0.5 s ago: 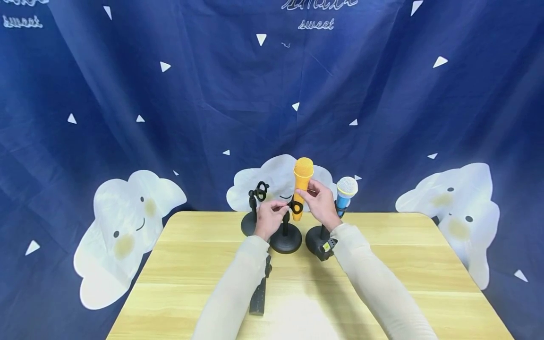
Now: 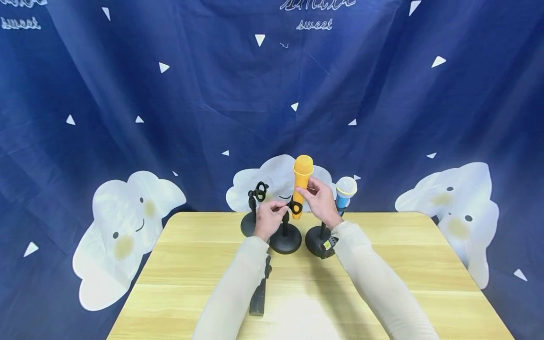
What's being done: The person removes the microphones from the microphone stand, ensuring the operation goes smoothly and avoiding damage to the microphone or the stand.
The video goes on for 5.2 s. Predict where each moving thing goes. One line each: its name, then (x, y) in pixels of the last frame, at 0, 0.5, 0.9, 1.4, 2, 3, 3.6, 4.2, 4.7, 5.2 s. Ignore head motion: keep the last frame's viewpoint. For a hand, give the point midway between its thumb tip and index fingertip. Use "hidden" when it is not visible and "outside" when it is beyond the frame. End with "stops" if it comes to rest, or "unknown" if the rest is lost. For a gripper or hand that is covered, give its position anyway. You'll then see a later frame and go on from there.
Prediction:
yellow microphone: (301, 186) (301, 183) (301, 183) (301, 182) (301, 181) (301, 180) (301, 179) (301, 177) stops
right hand: (297, 185) (297, 183) (298, 181) (299, 180) (300, 175) (300, 174) (301, 173) stops

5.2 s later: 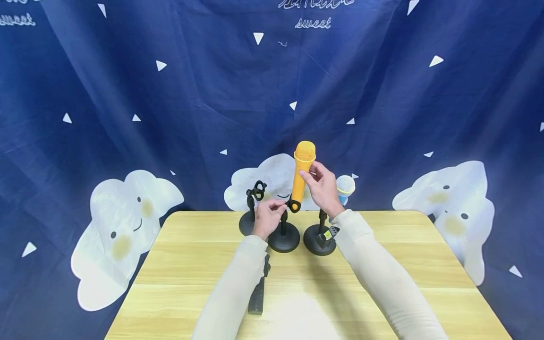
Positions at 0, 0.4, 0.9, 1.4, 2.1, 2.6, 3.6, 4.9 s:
yellow microphone: (301, 173) (301, 172) (302, 170) (302, 168) (302, 166) (304, 164) (307, 161) (308, 173)
right hand: (300, 167) (300, 166) (301, 165) (301, 162) (302, 160) (304, 159) (306, 155) (307, 166)

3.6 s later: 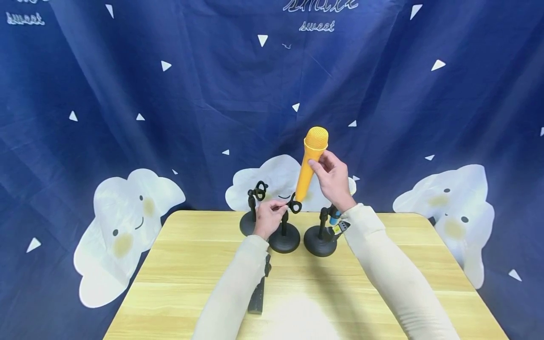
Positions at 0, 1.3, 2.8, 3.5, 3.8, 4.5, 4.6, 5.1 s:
yellow microphone: (309, 161) (310, 173) (305, 199) (307, 207) (308, 208) (309, 217) (309, 218) (309, 224)
right hand: (309, 156) (309, 167) (305, 193) (307, 200) (308, 202) (309, 211) (309, 212) (309, 218)

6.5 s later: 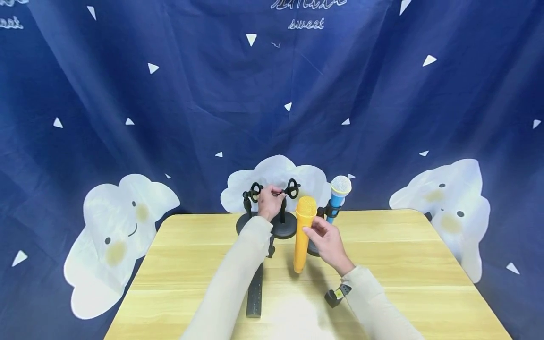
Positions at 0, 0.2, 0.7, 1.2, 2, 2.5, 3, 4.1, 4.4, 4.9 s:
yellow microphone: (303, 233) (301, 233) (298, 237) (297, 238) (295, 240) (294, 241) (293, 243) (291, 246) stops
left hand: (282, 193) (283, 193) (282, 195) (281, 197) (280, 201) (279, 202) (278, 205) (276, 212) (275, 216) (274, 220)
right hand: (302, 226) (301, 226) (297, 227) (295, 229) (294, 230) (293, 231) (291, 232) (289, 235) stops

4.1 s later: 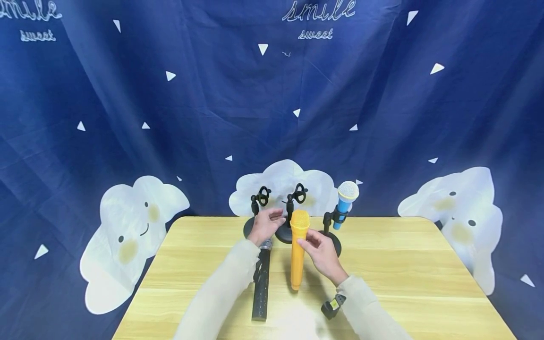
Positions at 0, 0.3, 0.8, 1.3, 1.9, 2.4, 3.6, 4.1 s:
left hand: (283, 215) (282, 219) (281, 223) (279, 227) (278, 231) (277, 229) (277, 221) (282, 209)

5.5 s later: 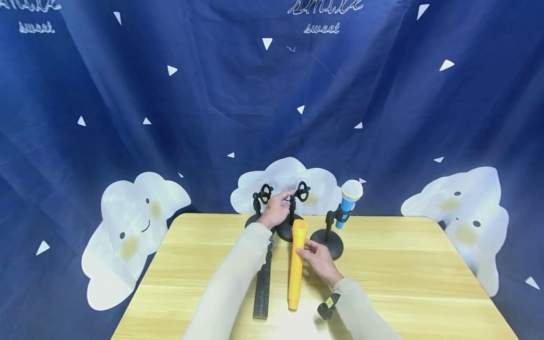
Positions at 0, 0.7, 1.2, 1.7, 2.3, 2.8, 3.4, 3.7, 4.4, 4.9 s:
yellow microphone: (297, 263) (295, 271) (293, 274) stops
right hand: (297, 248) (293, 255) (291, 258) (291, 260) (290, 261) (290, 261) (300, 252) (304, 246) (311, 242) (316, 237)

